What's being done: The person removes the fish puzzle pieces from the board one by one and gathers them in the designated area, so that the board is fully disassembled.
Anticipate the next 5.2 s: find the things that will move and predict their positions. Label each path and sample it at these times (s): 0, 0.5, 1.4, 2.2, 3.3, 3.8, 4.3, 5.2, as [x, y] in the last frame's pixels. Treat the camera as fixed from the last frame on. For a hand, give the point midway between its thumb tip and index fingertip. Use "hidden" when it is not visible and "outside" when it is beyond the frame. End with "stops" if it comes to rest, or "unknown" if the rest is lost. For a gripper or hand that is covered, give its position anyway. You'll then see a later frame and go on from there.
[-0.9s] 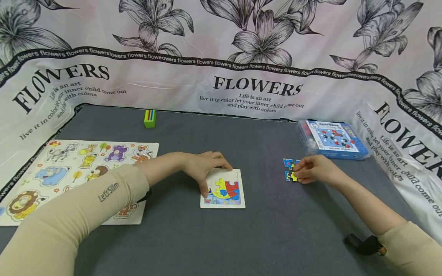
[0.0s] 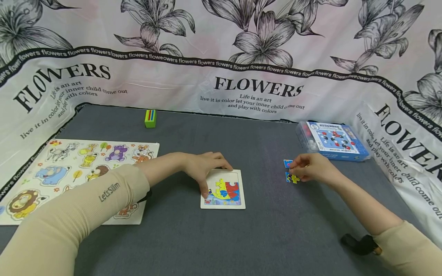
yellow puzzle piece: [222, 188] [222, 188] [222, 188] [222, 188] [221, 188] [221, 188] [222, 187] [237, 180]
right hand: [292, 171] [263, 175] [229, 186] [226, 186] [224, 187] [224, 187] [225, 187] [242, 176]

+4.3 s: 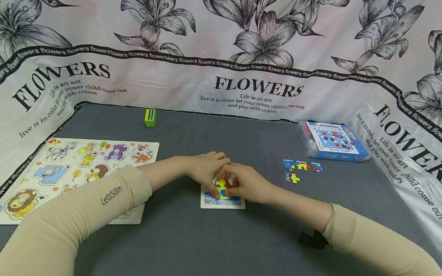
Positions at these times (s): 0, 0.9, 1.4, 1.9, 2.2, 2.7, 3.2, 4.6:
yellow puzzle piece: [222, 187] [238, 180] [266, 175] [288, 167] [299, 172] [308, 178] stops
right hand: [225, 187] [242, 175] [269, 169] [292, 162] [302, 166] [310, 171] [308, 173] [254, 181]

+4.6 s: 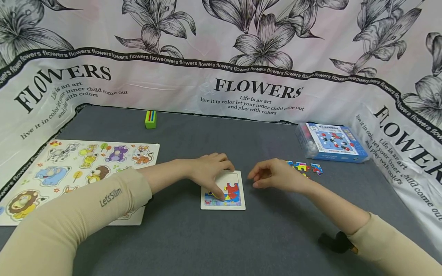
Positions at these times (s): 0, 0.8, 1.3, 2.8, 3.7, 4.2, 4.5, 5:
red fish-head puzzle piece: [232, 189] [232, 189] [232, 188] [249, 183] [292, 168] [317, 175] [321, 178] [321, 181]
right hand: [254, 182] [236, 188] [236, 188] [252, 179] [295, 165] [317, 170] [322, 173] [323, 176]

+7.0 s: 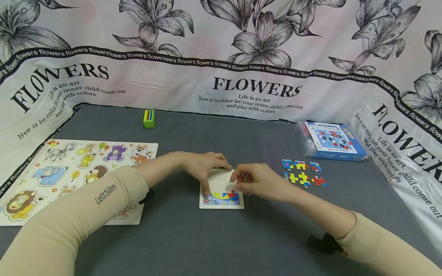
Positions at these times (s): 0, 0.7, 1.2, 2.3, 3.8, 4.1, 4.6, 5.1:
light blue corner puzzle piece: [209, 199] [209, 199] [209, 199] [209, 198] [219, 184] [230, 181] [249, 169] [275, 172]
right hand: [239, 184] [218, 193] [219, 196] [217, 195] [224, 178] [235, 174] [255, 164] [278, 167]

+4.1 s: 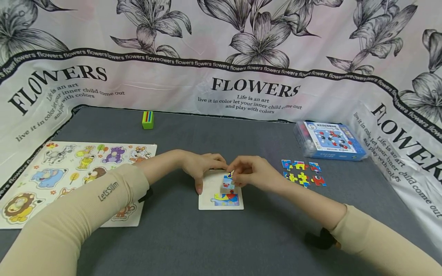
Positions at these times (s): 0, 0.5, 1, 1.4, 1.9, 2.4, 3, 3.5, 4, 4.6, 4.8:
light blue corner puzzle piece: [229, 182] [248, 170] [274, 173] [283, 176] [291, 190] stops
left hand: [221, 181] [222, 182] [222, 182] [221, 182] [221, 181] [222, 181] [222, 182] [223, 182] [226, 184] [229, 189] [229, 188]
right hand: [234, 175] [253, 164] [277, 167] [287, 170] [295, 181] [294, 185] [295, 185] [288, 178] [252, 185] [229, 194] [227, 198]

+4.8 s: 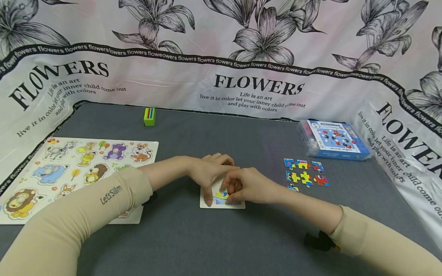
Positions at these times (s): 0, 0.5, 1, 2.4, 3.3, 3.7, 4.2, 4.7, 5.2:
lavender and yellow edge puzzle piece: [222, 199] [222, 198] [222, 198] [222, 199] [254, 179] [277, 173] [301, 180] [310, 192] [310, 194]
right hand: [229, 196] [229, 198] [230, 198] [230, 195] [260, 176] [283, 172] [307, 178] [315, 186] [314, 187]

